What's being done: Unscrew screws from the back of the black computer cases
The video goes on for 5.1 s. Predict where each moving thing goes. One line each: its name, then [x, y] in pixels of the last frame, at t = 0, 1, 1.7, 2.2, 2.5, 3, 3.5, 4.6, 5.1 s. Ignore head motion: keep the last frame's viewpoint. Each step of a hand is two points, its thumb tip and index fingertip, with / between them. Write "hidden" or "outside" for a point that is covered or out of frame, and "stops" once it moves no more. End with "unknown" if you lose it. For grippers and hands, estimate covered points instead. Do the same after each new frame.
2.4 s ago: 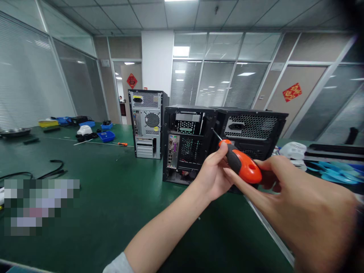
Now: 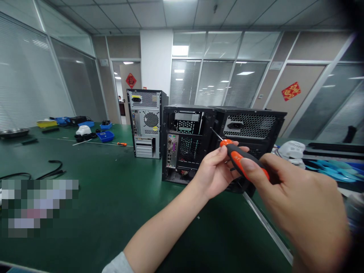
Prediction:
orange and black screwdriver: [239, 156] [241, 156] [237, 157] [239, 156] [244, 155] [245, 156] [245, 156] [246, 158] [248, 159]
left hand: [227, 148]/[237, 144] [229, 143]/[240, 145] [222, 144]/[241, 145] [225, 146]/[242, 144] [227, 147]/[243, 143] [229, 147]/[243, 143] [229, 146]/[244, 142] [233, 150]/[249, 147] [239, 154]/[254, 145]
right hand: [241, 165]/[263, 184] [272, 182]/[240, 164] [254, 177]/[247, 161] [249, 174]/[253, 158] [248, 175]/[255, 157] [246, 174]/[257, 165] [249, 171]/[266, 177] [254, 162]/[282, 190] [262, 163]/[270, 188]

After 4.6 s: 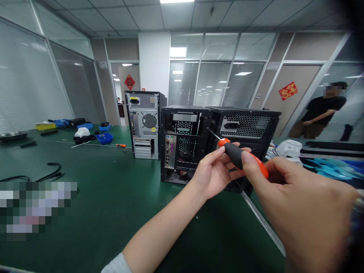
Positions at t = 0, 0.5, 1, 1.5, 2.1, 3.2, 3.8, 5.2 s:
orange and black screwdriver: [236, 155] [237, 156] [237, 155] [236, 155] [232, 153] [229, 153] [236, 155] [240, 155]
left hand: [224, 149]/[239, 145] [229, 152]/[243, 143] [229, 149]/[239, 143] [227, 146]/[236, 142] [221, 141]/[230, 144] [219, 143]/[231, 145] [226, 147]/[238, 146] [229, 149]/[241, 148]
right hand: [241, 158]/[267, 185] [248, 160]/[258, 184] [246, 156]/[260, 180] [235, 171]/[234, 149] [253, 172]/[232, 159] [235, 169]/[242, 160] [239, 170]/[255, 170] [241, 168]/[267, 186]

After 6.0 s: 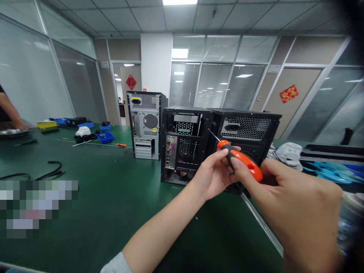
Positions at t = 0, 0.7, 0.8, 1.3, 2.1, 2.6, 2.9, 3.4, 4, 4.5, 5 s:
left hand: [228, 150]/[238, 150] [226, 152]/[238, 149] [226, 154]/[238, 150] [231, 155]/[239, 155] [228, 152]/[233, 156] [228, 151]/[234, 156] [227, 149]/[232, 156] [227, 147]/[233, 155] [226, 147]/[235, 152] stops
right hand: [236, 165]/[267, 192] [238, 163]/[267, 194] [236, 164]/[264, 194] [243, 164]/[259, 190] [232, 171]/[251, 153] [247, 175]/[233, 160] [245, 175]/[232, 162] [234, 172]/[233, 161] [233, 168]/[241, 159] [237, 167]/[251, 164] [234, 166]/[251, 174]

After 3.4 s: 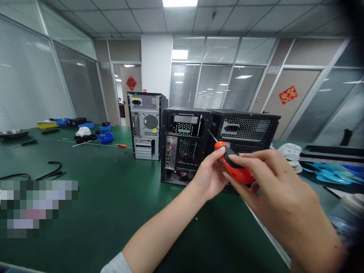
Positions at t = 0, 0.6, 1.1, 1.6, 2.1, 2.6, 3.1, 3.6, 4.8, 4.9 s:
right hand: [232, 171]/[232, 161] [231, 167]/[239, 159] [235, 166]/[248, 163] [233, 165]/[249, 173] [231, 165]/[249, 173] [232, 163]/[247, 165] [229, 163]/[245, 166] [230, 161]/[245, 165] [230, 163]/[245, 171] [228, 165]/[243, 166]

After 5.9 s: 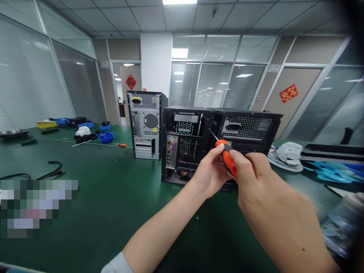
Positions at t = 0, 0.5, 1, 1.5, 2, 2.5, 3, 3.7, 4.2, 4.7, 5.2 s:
left hand: [224, 145]/[228, 153] [223, 144]/[227, 154] [223, 145]/[228, 154] [224, 145]/[229, 153] [218, 150]/[225, 155] [218, 151]/[225, 157] [219, 151]/[223, 157] [219, 150]/[224, 157] [220, 150]/[225, 155] [216, 150]/[223, 155] [216, 149]/[222, 154]
right hand: [249, 176]/[233, 154] [243, 173]/[236, 155] [239, 171]/[236, 160] [233, 170]/[239, 161] [227, 167]/[238, 161] [227, 168]/[240, 159] [225, 165]/[238, 161] [227, 166]/[240, 164] [231, 165]/[239, 164] [228, 165]/[235, 169] [220, 162]/[236, 163]

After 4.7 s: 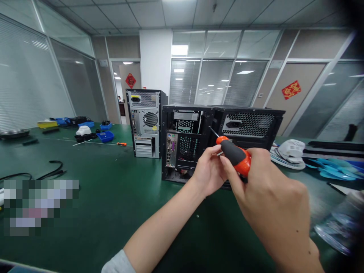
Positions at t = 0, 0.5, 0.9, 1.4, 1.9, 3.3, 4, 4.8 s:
orange and black screwdriver: [231, 152] [233, 151] [236, 150] [238, 151] [239, 151] [276, 161] [273, 198] [251, 223]
small silver screw: hidden hidden hidden hidden hidden [214, 109] [194, 161] [198, 196]
left hand: [220, 146]/[228, 152] [219, 145]/[227, 150] [221, 145]/[233, 148] [222, 145]/[233, 149] [223, 145]/[235, 149] [271, 153]/[263, 155] [262, 247]/[241, 225] [203, 216]/[210, 211]
right hand: [233, 162]/[241, 166] [224, 158]/[243, 160] [229, 160]/[247, 158] [230, 160]/[247, 159] [231, 159]/[247, 159] [280, 188]/[284, 175] [284, 216]/[283, 204] [258, 235]/[253, 223]

